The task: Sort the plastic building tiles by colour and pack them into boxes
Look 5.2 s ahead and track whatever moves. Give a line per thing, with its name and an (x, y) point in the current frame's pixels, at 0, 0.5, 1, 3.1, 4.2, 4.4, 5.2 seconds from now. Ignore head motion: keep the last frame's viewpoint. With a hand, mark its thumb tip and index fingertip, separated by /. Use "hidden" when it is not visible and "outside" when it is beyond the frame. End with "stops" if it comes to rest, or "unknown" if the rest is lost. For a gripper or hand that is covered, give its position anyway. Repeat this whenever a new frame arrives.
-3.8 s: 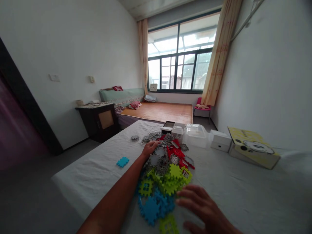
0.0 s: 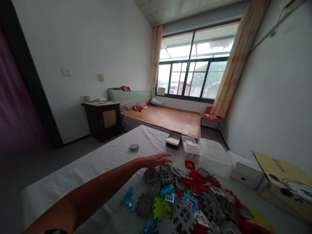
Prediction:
pile of mixed plastic tiles: hidden (191, 213) outside (216, 226) (194, 222) (192, 218) (195, 207)
left hand: (165, 156)/(168, 159) (153, 156)/(157, 155) outside (180, 175)/(182, 168) (168, 172)/(171, 171) (167, 171)/(170, 169) (166, 171)/(169, 168)

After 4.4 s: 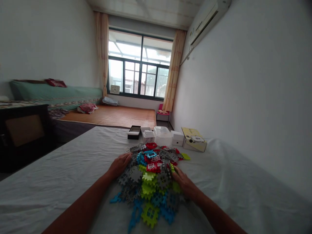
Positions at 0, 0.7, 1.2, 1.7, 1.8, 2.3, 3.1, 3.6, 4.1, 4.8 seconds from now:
dark grey toothed tile: hidden hidden hidden hidden hidden hidden hidden (177, 152) (188, 152) (188, 152)
left hand: (131, 157)/(134, 155) (130, 157)/(133, 155) (130, 156)/(133, 155) (129, 154)/(131, 154) (125, 151)/(126, 148) (121, 151)/(123, 146) (125, 154)/(128, 152) (126, 155)/(128, 154) (132, 161)/(135, 154) (88, 146)/(99, 142)
right hand: (176, 174)/(174, 167) (190, 148)/(186, 147) (172, 146)/(166, 145) (175, 153)/(172, 154) (175, 152)/(171, 154) (168, 163)/(167, 159) (183, 152)/(183, 150) (179, 153)/(180, 153) (175, 165)/(173, 162) (171, 161)/(170, 161)

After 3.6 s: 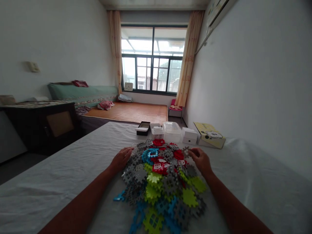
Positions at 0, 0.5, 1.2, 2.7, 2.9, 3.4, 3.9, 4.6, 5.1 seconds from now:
dark grey toothed tile: (187, 151) (202, 153) (202, 153) (202, 153) (202, 153) hidden hidden hidden hidden
left hand: (132, 151)/(135, 150) (137, 158)/(141, 151) (97, 141)/(107, 137) (130, 154)/(130, 151) (130, 154)/(130, 151) (130, 153)/(130, 150) (133, 158)/(135, 153) (133, 153)/(131, 159) (151, 171)/(156, 168)
right hand: (190, 153)/(191, 153) (185, 167)/(183, 164) (180, 163)/(179, 162) (209, 156)/(208, 152) (205, 157)/(205, 150) (183, 160)/(180, 157) (184, 162)/(181, 159) (185, 163)/(181, 160) (164, 175)/(160, 167)

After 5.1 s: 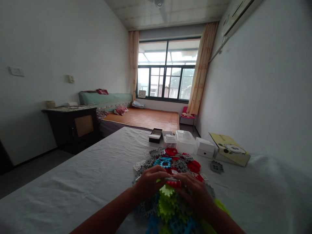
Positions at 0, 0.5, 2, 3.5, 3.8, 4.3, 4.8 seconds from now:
left hand: (166, 182)/(171, 179) (137, 151)/(139, 150) (154, 140)/(154, 143) (143, 158)/(143, 157) (142, 158)/(143, 158) (137, 154)/(133, 148) (139, 159)/(140, 156)
right hand: (179, 187)/(174, 179) (200, 165)/(197, 169) (201, 170)/(198, 171) (206, 168)/(202, 161) (186, 176)/(182, 172) (191, 173)/(189, 169) (221, 167)/(220, 164)

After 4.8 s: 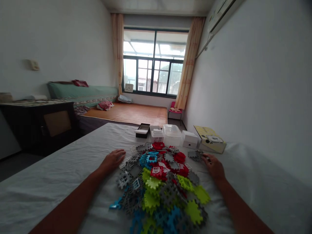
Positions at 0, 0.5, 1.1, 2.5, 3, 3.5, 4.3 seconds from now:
plain grey tile: (194, 177) (194, 177) (202, 161) (198, 161) stops
red square tile: hidden hidden hidden (184, 161) (229, 163) (231, 165) (231, 165)
red toothed tile: (180, 157) (180, 157) (180, 157) (180, 157) (180, 157) (180, 157) (222, 157)
right hand: (203, 157)/(202, 154) (199, 162)/(192, 157) (199, 160)/(200, 162) (186, 164)/(183, 163) (231, 166)/(229, 163) unknown

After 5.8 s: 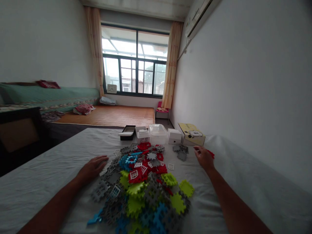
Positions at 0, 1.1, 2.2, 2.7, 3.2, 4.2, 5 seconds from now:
red gear-shaped tile: hidden (168, 158) (207, 153) stops
red toothed tile: (161, 170) (161, 170) (162, 173) (187, 147) (209, 153) stops
red open-frame tile: hidden hidden hidden hidden hidden (160, 170) (176, 156)
right hand: (194, 152)/(192, 150) (174, 155)/(173, 154) (161, 180)/(160, 176) (188, 149)/(190, 149) (213, 153)/(212, 152) (163, 177)/(162, 163) (180, 153)/(180, 148)

